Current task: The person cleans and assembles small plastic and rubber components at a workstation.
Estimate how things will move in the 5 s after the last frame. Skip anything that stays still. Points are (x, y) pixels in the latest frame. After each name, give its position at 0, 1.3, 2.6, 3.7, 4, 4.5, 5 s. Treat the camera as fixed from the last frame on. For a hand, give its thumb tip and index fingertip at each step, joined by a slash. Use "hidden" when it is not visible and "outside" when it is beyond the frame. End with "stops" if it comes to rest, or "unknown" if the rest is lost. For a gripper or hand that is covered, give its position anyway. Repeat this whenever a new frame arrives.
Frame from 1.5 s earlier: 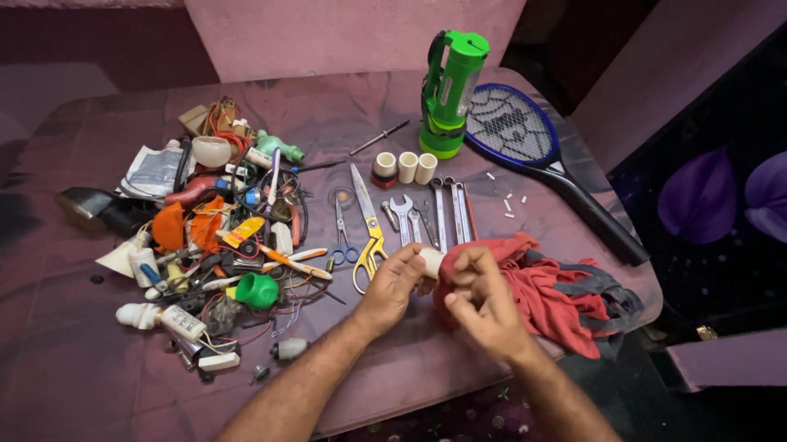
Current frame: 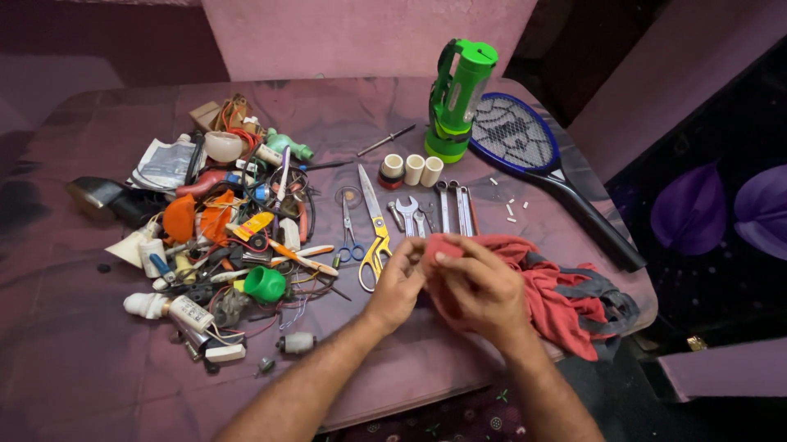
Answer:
white PVC end cap: hidden (441, 279) (443, 272) (425, 248) (428, 255) (430, 257) (434, 270)
left hand: (429, 260)/(435, 248) (456, 298)/(448, 252) (453, 287)/(445, 256) (432, 259)/(435, 236) (434, 265)/(431, 242) (431, 270)/(430, 240) (436, 278)/(433, 248)
right hand: (444, 269)/(442, 252) (459, 267)/(440, 271) (459, 267)/(445, 267) (432, 288)/(425, 256) (435, 289)/(427, 257) (432, 276)/(444, 243) (448, 263)/(449, 248)

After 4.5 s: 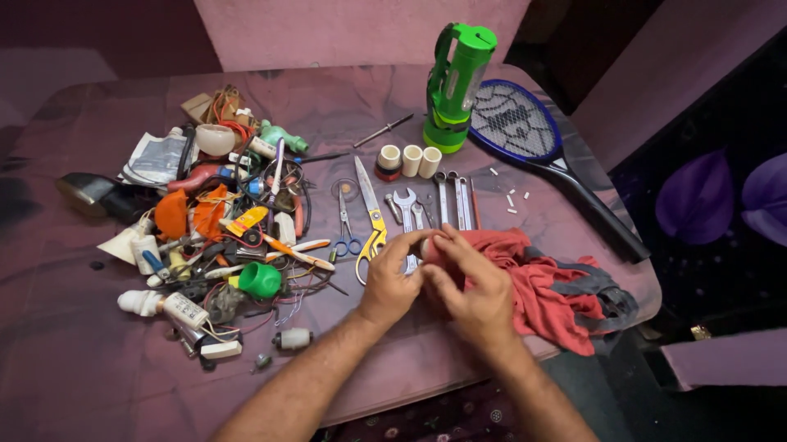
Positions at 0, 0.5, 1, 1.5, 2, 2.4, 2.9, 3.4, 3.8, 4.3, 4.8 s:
white PVC end cap: (428, 249) (432, 262) (433, 259) (434, 255) (435, 251) (438, 255) (429, 237) (423, 238) (436, 241) (453, 162) (431, 148)
red cloth with grey trim: (545, 287) (543, 288) (543, 287) (543, 288) (541, 290) (545, 290) (545, 256) (526, 267) (494, 278) stops
left hand: (429, 262)/(429, 232) (435, 271)/(431, 241) (429, 266)/(430, 242) (429, 266)/(430, 241) (434, 265)/(431, 238) (436, 267)/(438, 240) (433, 249)/(425, 217) (426, 252)/(411, 216) (432, 256)/(415, 213) (423, 261)/(417, 226) (442, 282)/(442, 265)
right hand: (431, 269)/(442, 235) (447, 255)/(448, 240) (440, 263)/(438, 234) (439, 268)/(441, 234) (443, 267)/(455, 224) (447, 267)/(466, 228) (609, 190)/(612, 186) (518, 262)/(525, 236) (465, 261)/(469, 218) (449, 177)/(454, 144) (433, 158)/(431, 133)

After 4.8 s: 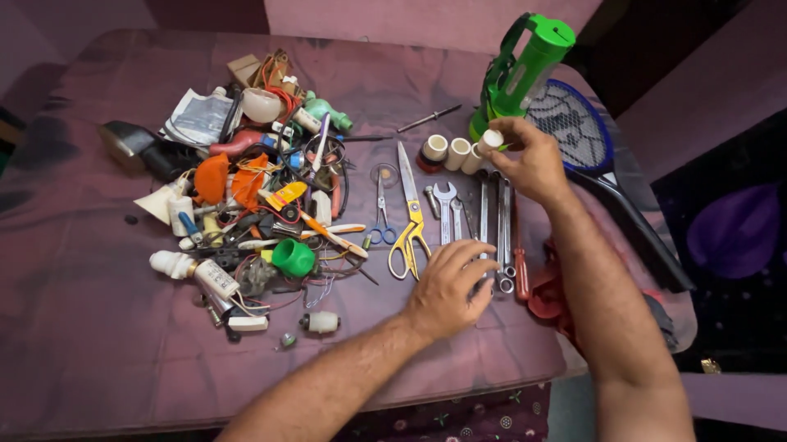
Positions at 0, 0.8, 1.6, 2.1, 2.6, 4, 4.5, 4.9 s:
translucent white plastic sleeve: (323, 322) (323, 322) (323, 322) (323, 322) (323, 322) (336, 353) (355, 334) (383, 280)
black cylindrical insert: (306, 322) (306, 322) (306, 322) (306, 322) (306, 322) (325, 358) (341, 335) (368, 282)
left hand: (488, 283)/(492, 266) (488, 286)/(495, 270) (488, 287)/(494, 271) (489, 285)/(494, 269) (470, 257)/(472, 237) (345, 261)/(347, 233) stops
right hand: (489, 151)/(493, 126) (483, 155)/(487, 126) (478, 161)/(485, 125) (483, 158)/(507, 107) (458, 215)/(474, 174) (368, 384)/(336, 356) (364, 355)/(346, 334) (382, 305)/(379, 279)

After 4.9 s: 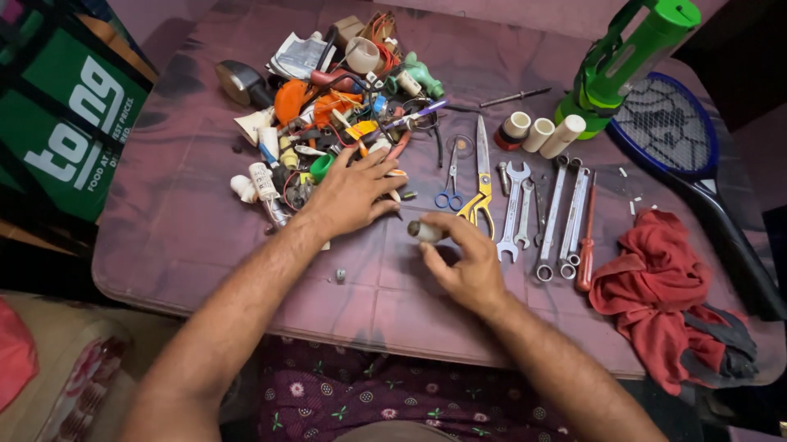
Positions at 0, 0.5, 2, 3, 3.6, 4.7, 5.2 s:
red cloth with grey trim: (660, 291) (660, 291) (660, 291) (660, 291) (660, 291) (679, 274) (637, 294)
translucent white plastic sleeve: (429, 231) (441, 213) (485, 198) (507, 183) (433, 233) hidden (435, 229)
black cylindrical insert: (414, 228) (443, 201) (489, 180) (470, 162) (460, 156) (493, 190) (524, 247)
left hand: (397, 210)/(403, 180) (423, 200)/(429, 183) (487, 194)/(498, 192) (458, 154)/(468, 147) (446, 159)/(450, 149) (484, 195)/(486, 179) (516, 252)/(524, 236)
right hand: (423, 248)/(425, 220) (443, 224)/(445, 197) (472, 213)/(520, 161) (503, 191)/(519, 166) (436, 238)/(441, 214) (749, 252)/(756, 256) (552, 254)/(557, 241)

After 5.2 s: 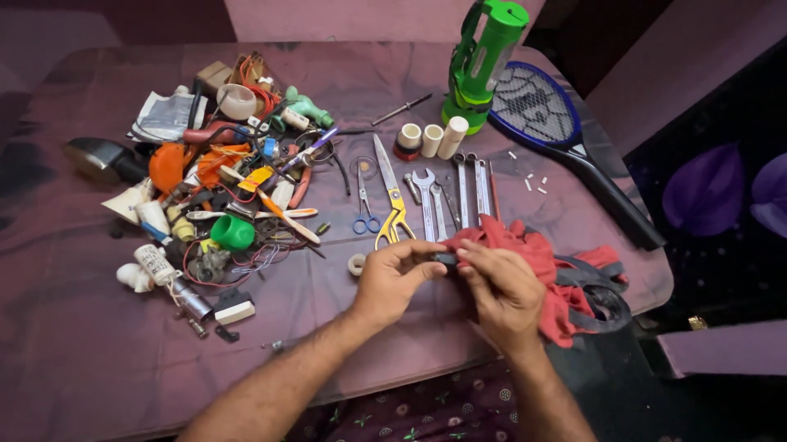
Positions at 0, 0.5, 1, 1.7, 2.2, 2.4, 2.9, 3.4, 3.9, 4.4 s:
red cloth with grey trim: (547, 280) (552, 282) (548, 279) (521, 276) (571, 284) (573, 284) (575, 285) (577, 285) (569, 290) (572, 289)
black cylindrical insert: (445, 259) (455, 274) (443, 255) (453, 235) (462, 230) (459, 227) (462, 222) (466, 218) (470, 214) (475, 227)
left hand: (439, 266)/(442, 248) (445, 276)/(449, 258) (440, 258)/(445, 248) (451, 247)/(452, 220) (457, 240)/(456, 219) (457, 238)/(459, 219) (472, 256)/(472, 230) (475, 252)/(468, 232) (471, 225)/(473, 208) (462, 218)/(460, 206)
right hand: (469, 263)/(469, 251) (468, 253)/(463, 250) (458, 270)/(458, 245) (503, 231)/(503, 212) (470, 251)/(472, 238) (472, 247)/(474, 240) (477, 254)/(481, 231) (483, 245)/(492, 231) (510, 230)/(512, 213) (484, 242)/(498, 229)

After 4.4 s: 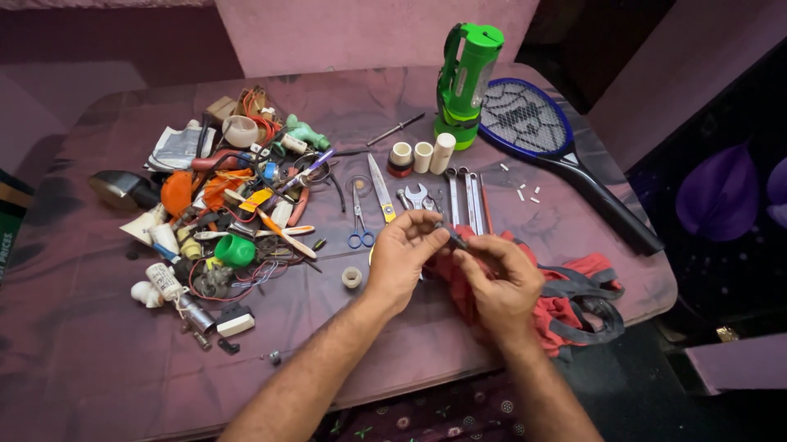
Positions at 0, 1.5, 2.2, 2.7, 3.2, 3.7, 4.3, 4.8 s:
red cloth with grey trim: (550, 295) (510, 273) (527, 262) (521, 266) stops
translucent white plastic sleeve: (352, 277) (352, 277) (352, 273) (352, 271) (365, 234) (359, 240) (350, 236) (353, 240)
black cylindrical insert: (454, 239) (442, 241) (380, 230) (334, 230) (337, 226) (350, 223) (362, 229) (365, 234)
left hand: (442, 231)/(440, 220) (438, 248)/(437, 233) (374, 237)/(370, 216) (331, 234)/(322, 217) (331, 234)/(323, 215) (348, 235)/(340, 199) (357, 246)/(352, 217) (358, 249)/(349, 225)
right hand: (461, 253)/(473, 240) (525, 231)/(515, 221) (489, 239)/(494, 230) (347, 285)/(344, 260) (355, 247)/(357, 216) (355, 248)/(363, 207) (360, 248)/(359, 203) (373, 244)/(368, 224)

